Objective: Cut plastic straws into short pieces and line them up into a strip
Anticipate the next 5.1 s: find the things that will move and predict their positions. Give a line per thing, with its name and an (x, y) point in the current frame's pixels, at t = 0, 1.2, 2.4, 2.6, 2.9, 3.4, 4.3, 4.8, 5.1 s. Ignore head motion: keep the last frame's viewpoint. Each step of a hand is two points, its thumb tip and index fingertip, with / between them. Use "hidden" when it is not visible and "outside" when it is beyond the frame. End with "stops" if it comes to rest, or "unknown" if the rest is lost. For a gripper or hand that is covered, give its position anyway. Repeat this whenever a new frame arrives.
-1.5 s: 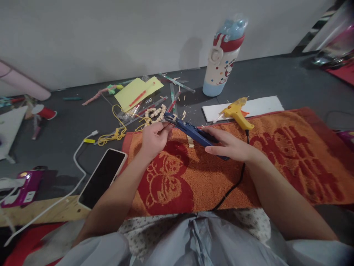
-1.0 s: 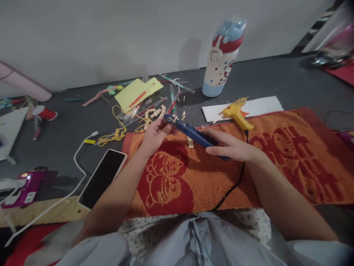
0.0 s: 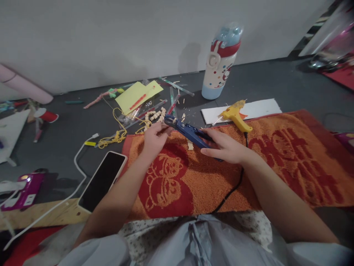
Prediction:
blue cutting pliers: (192, 135) (192, 134) (192, 136) (192, 136) (193, 135) (186, 130) (181, 134) (193, 125) (189, 135)
thin straw stick: hidden (167, 128) (167, 129) (167, 129) (167, 128) (170, 109) (164, 114) (172, 109) (162, 123)
left hand: (173, 128)/(171, 133) (171, 129)/(173, 131) (170, 132)/(169, 140) (170, 132)/(168, 140) (174, 130)/(171, 137) (187, 138)/(188, 128) (189, 139)/(185, 131) (173, 125)/(170, 118) (166, 123)/(167, 120)
right hand: (200, 151)/(196, 133) (203, 149)/(194, 133) (205, 148)/(195, 132) (205, 147)/(195, 133) (205, 146)/(195, 133) (195, 143)/(187, 133) (189, 148)/(181, 138) (200, 138)/(194, 133) (199, 146)/(191, 139)

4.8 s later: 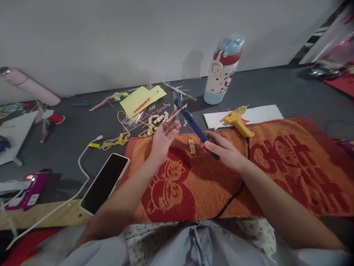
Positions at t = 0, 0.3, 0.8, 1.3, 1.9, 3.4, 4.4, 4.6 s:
blue cutting pliers: (196, 129) (192, 139) (191, 141) (191, 142) (191, 141) (194, 142) (194, 140) (193, 139)
thin straw stick: (175, 113) (166, 126) (167, 131) stops
left hand: (176, 129)/(173, 121) (169, 127)/(170, 123) (173, 130)/(172, 127) (172, 131)/(172, 127) (172, 131)/(173, 128) (174, 134)/(172, 141) (177, 129)/(173, 134) (175, 131)/(172, 136)
right hand: (203, 142)/(196, 137) (201, 150)/(193, 142) (201, 155)/(191, 143) (203, 157)/(192, 141) (202, 157)/(192, 139) (205, 159)/(194, 139) (204, 155)/(195, 138) (202, 155)/(197, 136)

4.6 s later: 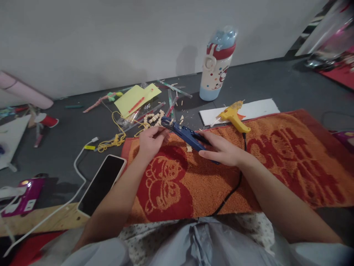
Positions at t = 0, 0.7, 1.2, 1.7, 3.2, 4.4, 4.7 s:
blue cutting pliers: (189, 137) (189, 138) (188, 137) (188, 137) (177, 135) (192, 129) (186, 140)
thin straw stick: (164, 129) (164, 129) (164, 129) (164, 130) (161, 119) (169, 114) (161, 126)
left hand: (170, 130)/(168, 135) (170, 131)/(168, 134) (167, 131)/(169, 132) (166, 131)/(167, 139) (190, 143)/(185, 136) (163, 125)/(167, 119) (167, 128)/(168, 125)
right hand: (198, 153)/(192, 134) (200, 153)/(192, 135) (201, 150)/(191, 135) (200, 149)/(191, 135) (187, 150)/(179, 136) (199, 140)/(192, 136) (195, 151)/(186, 139)

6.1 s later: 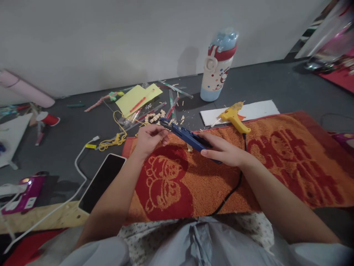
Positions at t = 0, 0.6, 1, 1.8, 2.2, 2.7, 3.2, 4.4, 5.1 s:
blue cutting pliers: (189, 139) (187, 138) (190, 140) (188, 137) (189, 136) (190, 136) (189, 136) (186, 128) (179, 134)
thin straw stick: (164, 129) (163, 129) (164, 129) (164, 128) (164, 128) (165, 128) (165, 128) (169, 111) (162, 119)
left hand: (171, 132)/(166, 135) (170, 133)/(165, 137) (169, 134)/(164, 139) (173, 129)/(170, 134) (172, 128)/(170, 133) (172, 129)/(169, 132) (173, 129)/(170, 137) (189, 140)/(187, 131) (189, 142)/(185, 134)
right hand: (200, 153)/(191, 136) (198, 154)/(193, 135) (202, 156)/(191, 135) (201, 151)/(191, 135) (201, 149)/(191, 134) (201, 148)/(191, 135) (201, 149)/(192, 134) (194, 141)/(186, 137) (187, 148)/(180, 136)

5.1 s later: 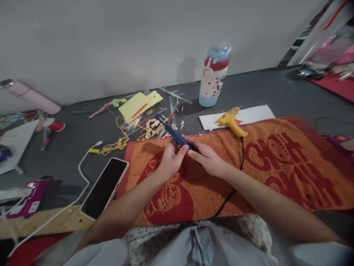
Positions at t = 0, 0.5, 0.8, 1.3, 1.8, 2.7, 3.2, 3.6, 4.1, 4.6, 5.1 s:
blue cutting pliers: (179, 138) (182, 136) (187, 136) (187, 144) (186, 139) (188, 142) (187, 142) (187, 139) stops
thin straw stick: (163, 124) (166, 119) (165, 125) (162, 131) (164, 131) (164, 132) (163, 132) (164, 130) (164, 131) (164, 131) (163, 134)
left hand: (188, 145)/(184, 138) (185, 144)/(183, 133) (163, 128)/(164, 123) (167, 131)/(166, 128) (169, 131)/(167, 133) (168, 134)/(166, 139) (166, 134)/(163, 141) (169, 131)/(167, 138) (171, 131)/(168, 139) (170, 132)/(168, 139) (169, 135)/(169, 141)
right hand: (186, 151)/(180, 140) (191, 147)/(183, 140) (197, 146)/(189, 141) (196, 153)/(186, 146) (194, 152)/(190, 141) (198, 154)/(189, 140) (198, 157)/(192, 140) (197, 153)/(192, 142) (196, 152)/(191, 142) stops

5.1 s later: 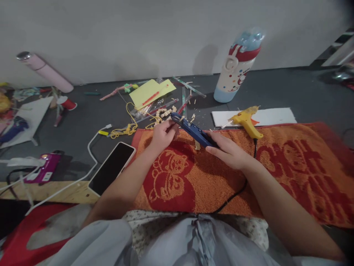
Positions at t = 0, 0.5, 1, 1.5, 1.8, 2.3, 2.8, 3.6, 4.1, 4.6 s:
blue cutting pliers: (195, 133) (195, 134) (196, 134) (197, 135) (197, 132) (190, 131) (189, 131) (189, 129) (195, 134) (195, 133)
thin straw stick: (174, 124) (173, 126) (174, 127) (174, 127) (176, 121) (177, 113) (175, 116) (175, 115) (174, 118) (174, 120)
left hand: (180, 126)/(178, 131) (177, 127)/(180, 132) (178, 127)/(178, 136) (177, 127)/(177, 136) (178, 120)/(179, 129) (201, 138)/(201, 130) (200, 138)/(197, 133) (199, 136)/(197, 131) (174, 117)/(175, 117) (179, 119)/(176, 122)
right hand: (205, 148)/(200, 134) (206, 150)/(200, 135) (207, 150)/(202, 134) (208, 148)/(202, 139) (208, 145)/(202, 134) (199, 146)/(192, 132) (197, 149)/(191, 134) (199, 144)/(191, 131) (204, 146)/(194, 135) (203, 148)/(197, 133)

